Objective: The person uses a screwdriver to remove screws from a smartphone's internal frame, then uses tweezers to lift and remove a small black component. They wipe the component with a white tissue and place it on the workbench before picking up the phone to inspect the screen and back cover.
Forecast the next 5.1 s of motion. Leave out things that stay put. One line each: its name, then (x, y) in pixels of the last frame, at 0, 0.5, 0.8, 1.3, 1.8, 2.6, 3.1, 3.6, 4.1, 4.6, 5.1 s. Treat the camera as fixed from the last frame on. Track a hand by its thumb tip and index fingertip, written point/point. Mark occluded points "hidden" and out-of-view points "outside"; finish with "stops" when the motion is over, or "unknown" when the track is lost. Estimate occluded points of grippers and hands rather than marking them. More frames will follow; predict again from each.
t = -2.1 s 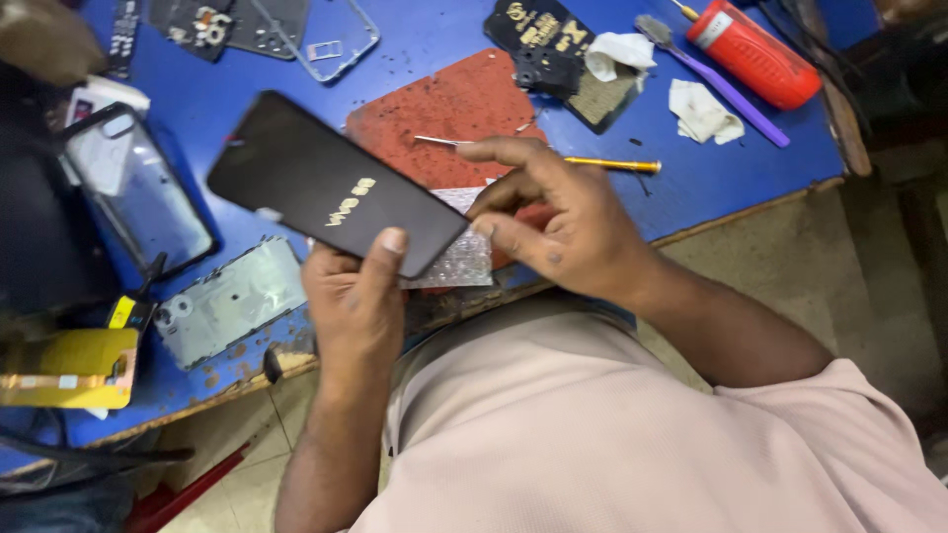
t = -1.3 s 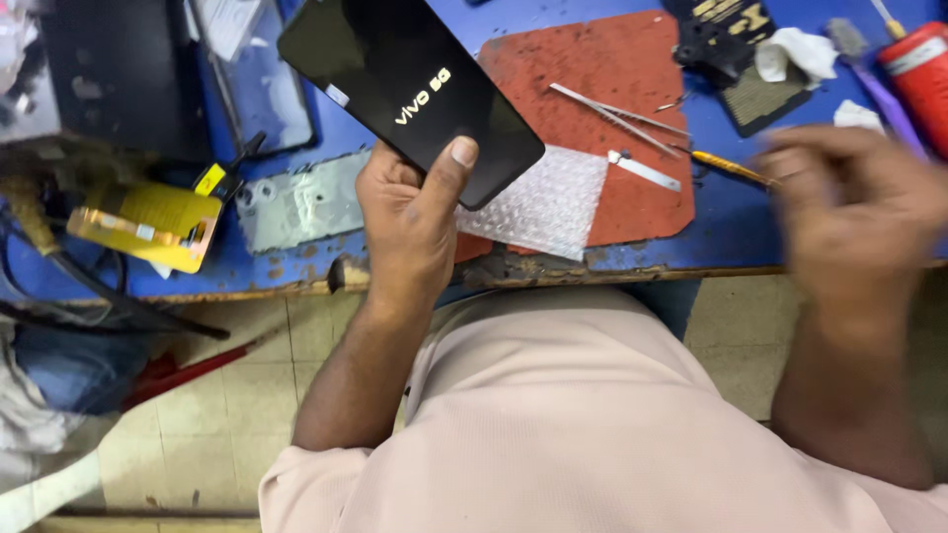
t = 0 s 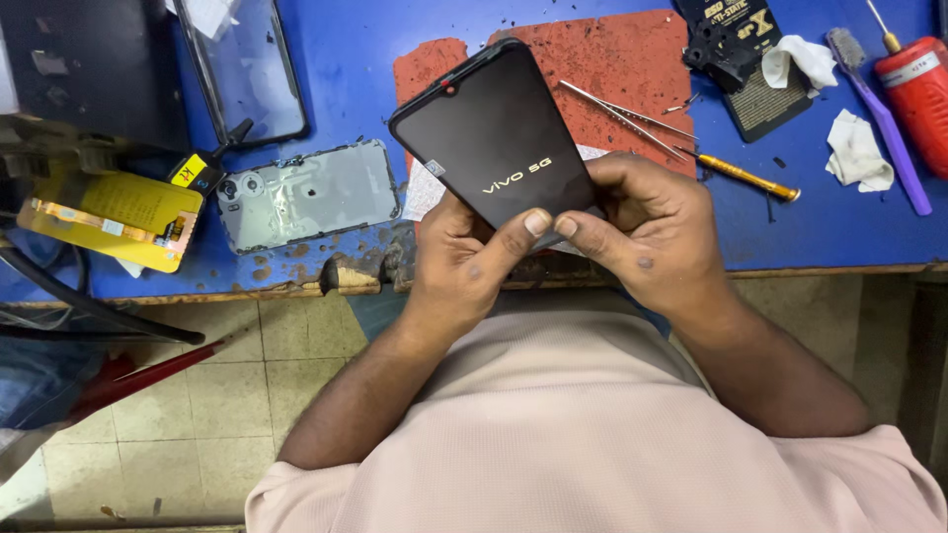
vivo smartphone with open back: (496, 145) (491, 144) (524, 169) (477, 189) stops
black plastic motherboard cover: (723, 53) (723, 53) (723, 53) (723, 53) (733, 64) (606, 187) (533, 183) (526, 170) (508, 183) (511, 197) (514, 214)
white tissue: (800, 62) (800, 62) (800, 62) (800, 62) (800, 62) (800, 62) (795, 59) (658, 144) (532, 190) (532, 182) (535, 178)
left hand: (533, 218)/(529, 191) (521, 219)/(522, 179) (341, 198)/(348, 187) (330, 214)/(338, 211) (474, 219)/(471, 182) (623, 268)/(566, 106) (462, 183)/(556, 115) (543, 214)/(546, 92) (534, 239)/(556, 119) (537, 260)/(579, 144) (524, 253)/(573, 142)
right hand: (566, 220)/(563, 179) (568, 219)/(575, 192) (592, 204)/(608, 183) (668, 121)/(676, 123) (791, 51)/(800, 59) (657, 182)/(655, 189) (824, 69)/(837, 52) (701, 169)/(707, 148) (544, 255)/(512, 184) (528, 282)/(505, 189) (521, 280)/(511, 176)

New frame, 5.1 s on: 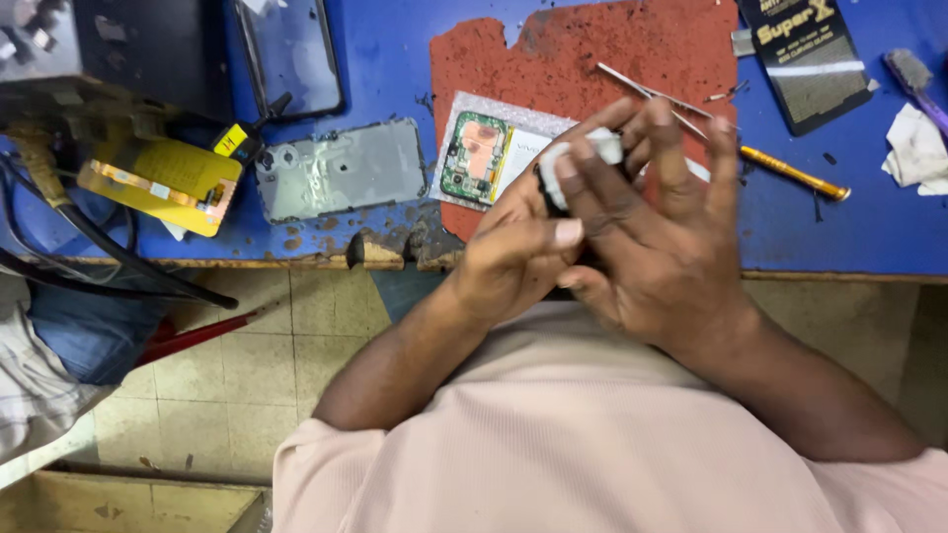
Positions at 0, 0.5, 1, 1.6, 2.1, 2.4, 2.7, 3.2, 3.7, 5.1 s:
black plastic motherboard cover: (554, 192) (550, 191) (545, 193) (552, 169) (582, 189) (605, 192) (594, 163) (602, 181) (595, 204) (635, 250)
white tissue: (578, 157) (568, 153) (552, 166) (660, 160) (629, 158) (648, 148) (649, 158) (672, 131) (615, 185) (631, 188)
left hand: (564, 232)/(620, 121) (511, 180)/(591, 102) (498, 196)/(582, 98) (483, 154)/(567, 89) (563, 197)/(592, 119) (604, 219)/(587, 206) (578, 196)/(579, 196) (584, 205)/(576, 215) (584, 229)/(580, 226) (609, 264)/(599, 270)
right hand: (555, 262)/(551, 155) (565, 249)/(561, 152) (553, 241)/(561, 138) (657, 164)/(658, 143) (623, 160)/(620, 156) (663, 130)/(648, 174) (672, 132)/(638, 154) (674, 126)/(648, 114) (627, 183)/(628, 195) (644, 191)/(648, 223)

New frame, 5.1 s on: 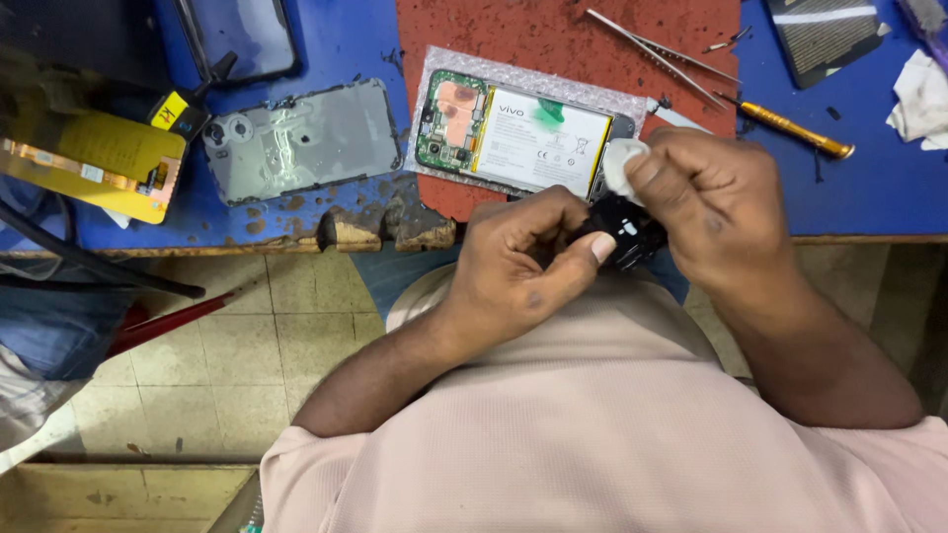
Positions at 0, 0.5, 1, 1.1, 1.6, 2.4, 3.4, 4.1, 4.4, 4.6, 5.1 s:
black plastic motherboard cover: (625, 232) (611, 209) (596, 152) (586, 160) (583, 202) (599, 198) (585, 176) (571, 190) (573, 183) (572, 184) (582, 199)
white tissue: (622, 163) (639, 162) (636, 176) (671, 172) (612, 193) (686, 171) (687, 137) (596, 174) (594, 172) (591, 167) (617, 190)
left hand: (596, 246)/(585, 252) (563, 200)/(579, 209) (576, 203)/(558, 185) (565, 197)/(549, 182) (567, 209)/(555, 201) (564, 201)/(558, 187) (582, 208)/(572, 151) (587, 211)/(569, 133) (586, 207)/(563, 138) (584, 207)/(564, 136) (602, 234)/(584, 143)
right hand: (635, 164)/(638, 199) (648, 168)/(623, 165) (678, 152)/(693, 149) (702, 147)/(713, 136) (612, 190)/(639, 141) (699, 164)/(708, 142) (691, 112)/(715, 87) (608, 177)/(609, 160) (619, 173)/(620, 149) (615, 169)/(616, 153) (630, 193)/(627, 154)

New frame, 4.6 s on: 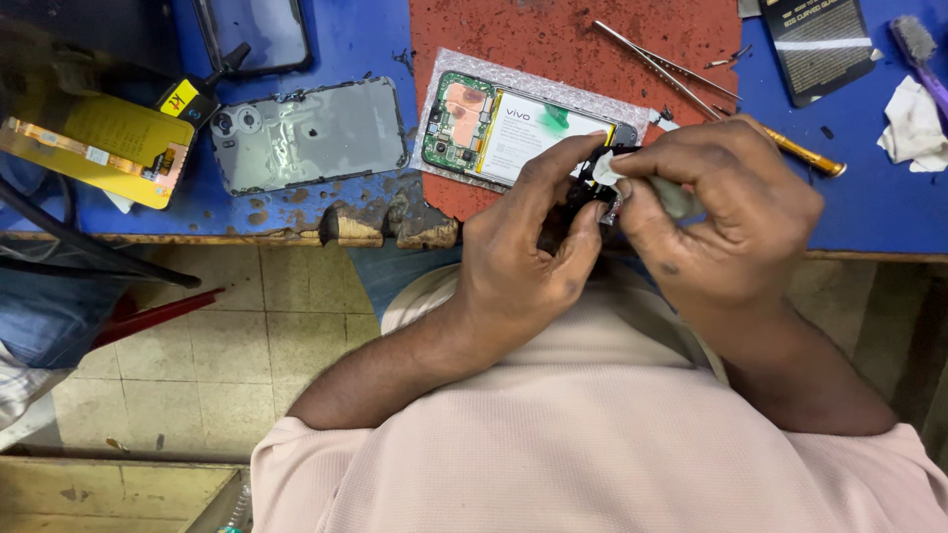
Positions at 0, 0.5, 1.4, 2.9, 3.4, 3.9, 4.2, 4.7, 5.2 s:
black plastic motherboard cover: (587, 187) (603, 201) (620, 195) (618, 175) (646, 177) (778, 130) (742, 166) (609, 185) (594, 184)
white tissue: (609, 170) (634, 194) (649, 182) (637, 189) (622, 191) (450, 185) (509, 161) hidden hidden
left hand: (597, 211)/(583, 138) (618, 237)/(611, 144) (645, 246)/(636, 158) (593, 171)/(594, 178) (502, 170)/(529, 181) (375, 177)/(387, 180) (464, 201)/(464, 187) (588, 227)/(611, 171) (592, 217)/(598, 156)
right hand: (632, 174)/(635, 158) (648, 198)/(645, 160) (669, 187)/(700, 164) (610, 222)/(642, 141) (638, 216)/(667, 147) (787, 168)/(839, 106) (826, 192)/(799, 78) (568, 220)/(664, 159) (668, 178)/(690, 120)

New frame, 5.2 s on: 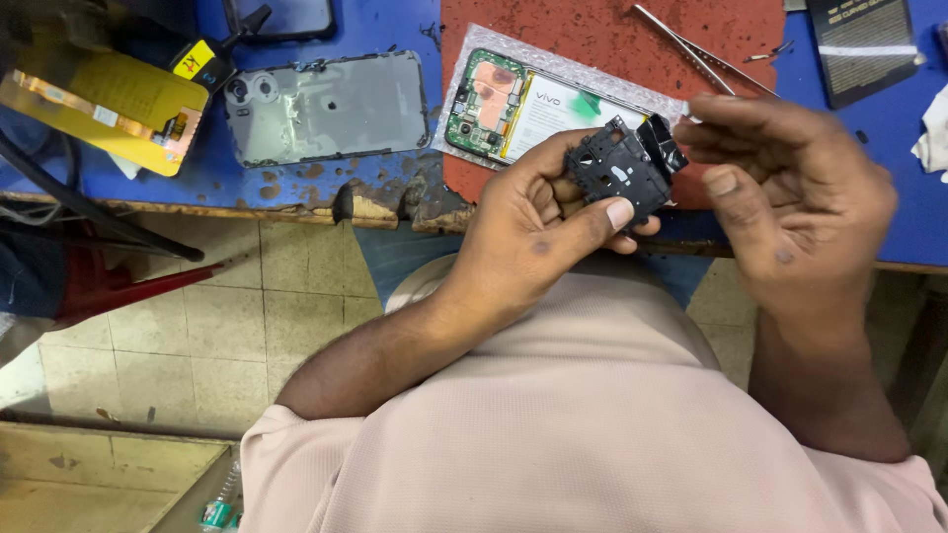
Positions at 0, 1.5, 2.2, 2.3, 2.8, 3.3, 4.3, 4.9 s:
black plastic motherboard cover: (622, 170) (626, 249) (622, 252) (624, 251) (623, 253) stops
metal tweezers: (704, 53) (819, 185) (721, 282) (719, 285) (710, 297) (736, 270) (710, 296) (723, 280)
left hand: (618, 205)/(627, 141) (622, 273)/(621, 206) (623, 270)/(626, 214) (625, 269)/(629, 212) (628, 271)/(634, 213) (621, 276)/(630, 215) stops
right hand: (705, 166)/(732, 104) (759, 200)/(796, 183) (651, 260)/(682, 247) (651, 261)/(681, 248) (640, 268)/(663, 252) (654, 246)/(670, 236) (636, 263)/(657, 245) (637, 261)/(661, 241)

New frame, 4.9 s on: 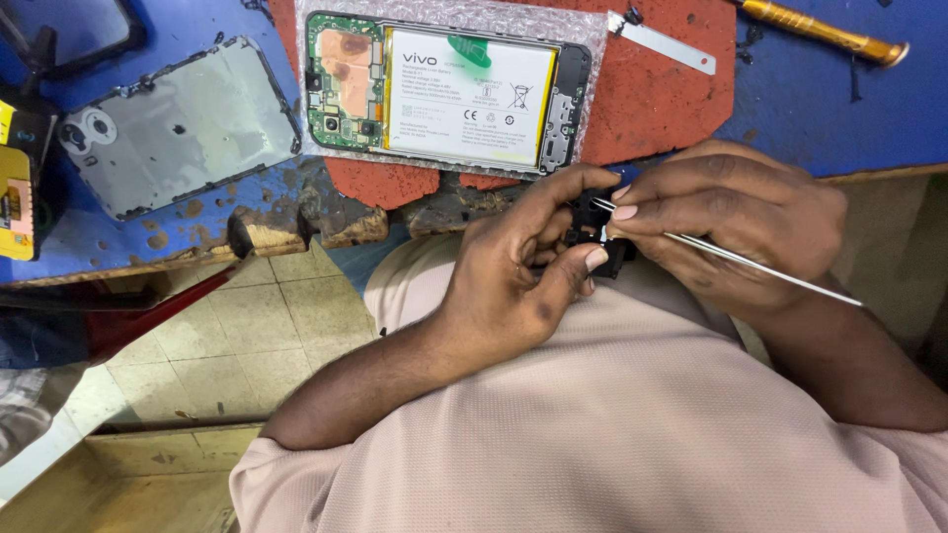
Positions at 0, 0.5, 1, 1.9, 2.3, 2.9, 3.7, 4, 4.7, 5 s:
black plastic motherboard cover: (598, 231) (597, 235) (597, 235) (600, 232) (603, 225) (601, 222) (596, 198) (605, 182) (558, 105) (537, 108)
white tissue: hidden hidden hidden hidden hidden hidden hidden hidden (687, 100) (590, 76)
metal tweezers: (726, 253) (734, 244) (753, 237) (756, 235) (799, 218) (912, 77) outside outside stops
left hand: (598, 250)/(605, 171) (598, 254)/(605, 173) (592, 255)/(607, 177) (597, 250)/(611, 172) (592, 245)/(605, 168) (592, 253)/(601, 152) (569, 226)/(578, 113) (574, 212)/(572, 97) (538, 162)/(528, 59) (475, 132)/(549, 69)
right hand: (612, 236)/(636, 210) (611, 230)/(629, 209) (620, 233)/(641, 208) (624, 223)/(645, 211) (707, 230)/(718, 213) (889, 85)/(851, 64) outside/(935, 12) (925, 72)/(912, 45) (709, 210)/(727, 145) (566, 181)/(556, 114)

